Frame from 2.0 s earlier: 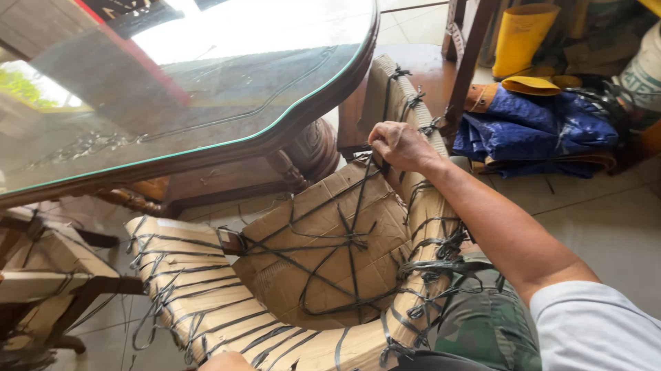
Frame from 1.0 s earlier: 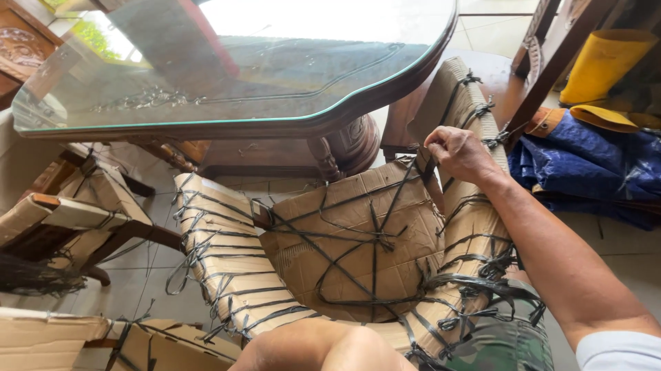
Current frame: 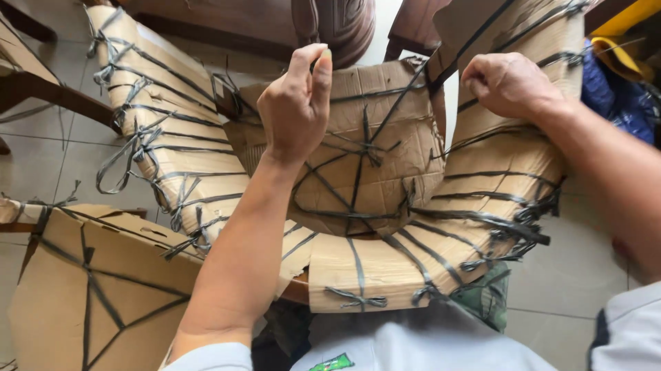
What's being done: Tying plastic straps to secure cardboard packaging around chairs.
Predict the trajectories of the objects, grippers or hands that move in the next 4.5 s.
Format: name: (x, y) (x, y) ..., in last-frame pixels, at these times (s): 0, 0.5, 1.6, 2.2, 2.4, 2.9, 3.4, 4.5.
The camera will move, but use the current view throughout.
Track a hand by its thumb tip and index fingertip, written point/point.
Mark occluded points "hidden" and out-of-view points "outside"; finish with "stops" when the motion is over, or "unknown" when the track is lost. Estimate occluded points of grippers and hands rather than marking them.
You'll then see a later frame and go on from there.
black plastic strap: (346, 140) (354, 145) (332, 115) (339, 78) (341, 88) (349, 93) (328, 51) (360, 88)
left hand: (326, 59)/(326, 50) (283, 49)/(282, 42) (278, 48)/(287, 65) (324, 94)/(326, 102) (333, 95)/(334, 104) (336, 97)/(334, 111) (276, 51)/(283, 66) (363, 93)/(363, 89)
right hand: (475, 81)/(470, 85) (367, 137)/(369, 138) (368, 132)/(364, 123) (361, 83)/(356, 32) (347, 98)/(337, 48) (339, 108)/(335, 87) (372, 58)/(373, 75) (354, 102)/(346, 91)

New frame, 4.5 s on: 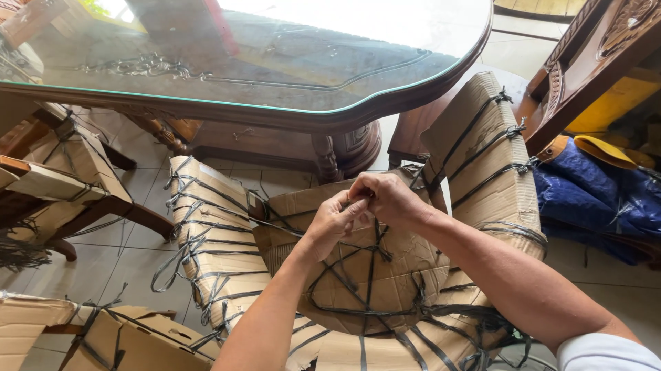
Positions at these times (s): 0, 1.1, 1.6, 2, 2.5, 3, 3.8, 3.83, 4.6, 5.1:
black plastic strap: (362, 199) (358, 192) (360, 181) (368, 166) (360, 161) (374, 154) (391, 166) (391, 166) (402, 162) (381, 140)
left hand: (366, 199)/(367, 195) (360, 192)/(359, 194) (356, 191)/(357, 191) (349, 183)/(351, 185) (333, 181)/(333, 186) (337, 174)/(333, 184) (355, 196)/(351, 218) (357, 196)/(354, 217) (363, 192)/(363, 214) (308, 164)/(313, 184)
right hand: (361, 205)/(353, 197) (360, 188)/(361, 187) (369, 163)/(385, 185) (385, 139)/(406, 163) (425, 136)/(432, 139) (443, 101)/(445, 126) (477, 91)/(466, 112) (477, 91)/(466, 112) (498, 91)/(481, 109) (496, 94)/(483, 103)

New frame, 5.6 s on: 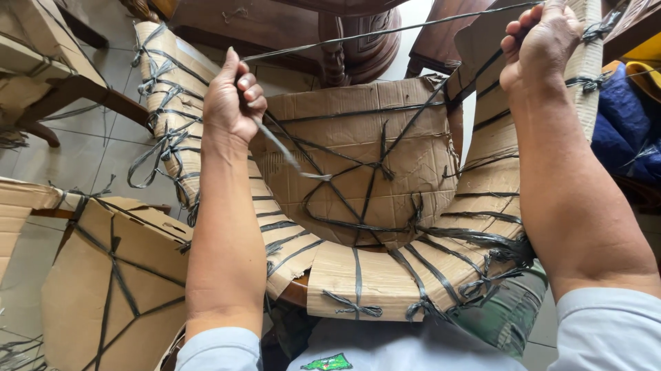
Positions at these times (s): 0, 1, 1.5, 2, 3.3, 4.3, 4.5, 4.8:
black plastic strap: (372, 34) (355, 37) (363, 32) (376, 106) (379, 106) (383, 107) (379, 103) (373, 102)
left hand: (225, 51)/(238, 68) (178, 60)/(185, 67) (162, 73)/(174, 77) (389, 109)/(370, 73) (378, 114)/(376, 111) (380, 112)/(377, 113) (377, 108)/(377, 118) (368, 103)/(368, 120)
right hand: outside/(541, 8) (593, 5)/(560, 13) outside/(557, 11) (377, 86)/(399, 118) (385, 83)/(402, 120) (389, 81)/(410, 121) (384, 93)/(384, 92) (379, 103)/(382, 94)

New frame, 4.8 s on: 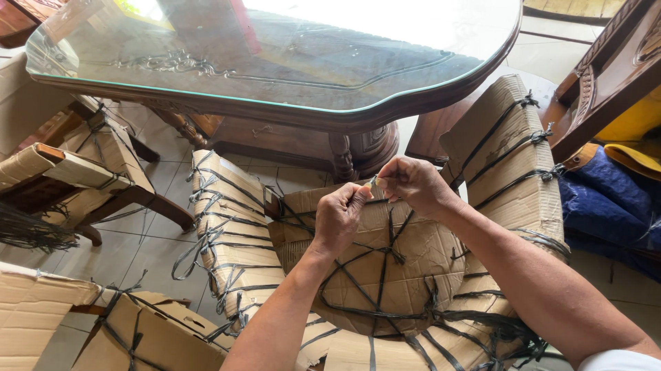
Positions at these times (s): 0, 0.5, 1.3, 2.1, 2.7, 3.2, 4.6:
right hand: (380, 185)/(381, 177) (376, 189)/(375, 181) (383, 172)/(402, 203) (377, 180)/(382, 190) (381, 175)/(384, 190) (378, 185)/(379, 186) (375, 185)/(384, 193)

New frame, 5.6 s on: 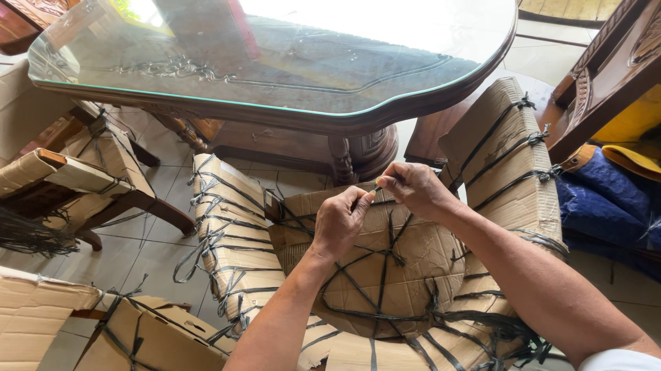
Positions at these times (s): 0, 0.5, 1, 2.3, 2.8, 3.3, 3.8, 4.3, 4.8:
black plastic strap: (376, 190) (382, 183) (376, 172) (358, 154) (372, 182) (378, 181) (371, 219) (380, 220) (416, 241)
left hand: (372, 194)/(370, 204) (372, 194)/(370, 200) (347, 182)/(349, 192) (279, 173)/(281, 181) (374, 191)/(364, 174) (364, 201)/(363, 201) (360, 226)/(358, 231) (396, 239)/(393, 244) (398, 243)/(393, 250)
right hand: (381, 182)/(382, 188) (388, 167)/(392, 181) (401, 151)/(402, 169) (445, 119)/(434, 141) (373, 192)/(379, 193) (387, 158)/(392, 161) (594, 164)/(578, 169) (459, 255)/(456, 244) (417, 262)/(415, 253)

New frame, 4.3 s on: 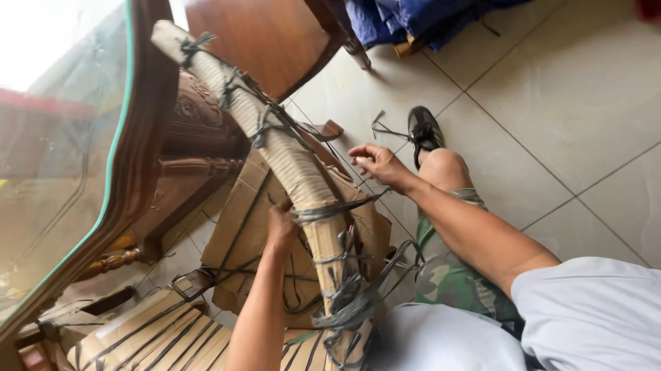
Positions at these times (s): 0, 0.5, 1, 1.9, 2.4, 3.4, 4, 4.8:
black plastic strap: (273, 201) (326, 173) (347, 156) (326, 129) (292, 123) (285, 126) (296, 130) (305, 130)
left hand: (299, 202)/(305, 203) (313, 192)/(320, 196) (291, 199)/(290, 203) (254, 133)/(257, 121) (305, 121)/(301, 108) (267, 123)/(277, 125) (279, 116)/(288, 116) (280, 111)/(290, 109)
right hand: (356, 163)/(348, 154) (339, 193)/(332, 187) (397, 112)/(396, 122) (323, 92)/(338, 110) (280, 126)/(291, 135) (295, 120)/(290, 114) (297, 138)/(290, 140) (306, 128)/(309, 124)

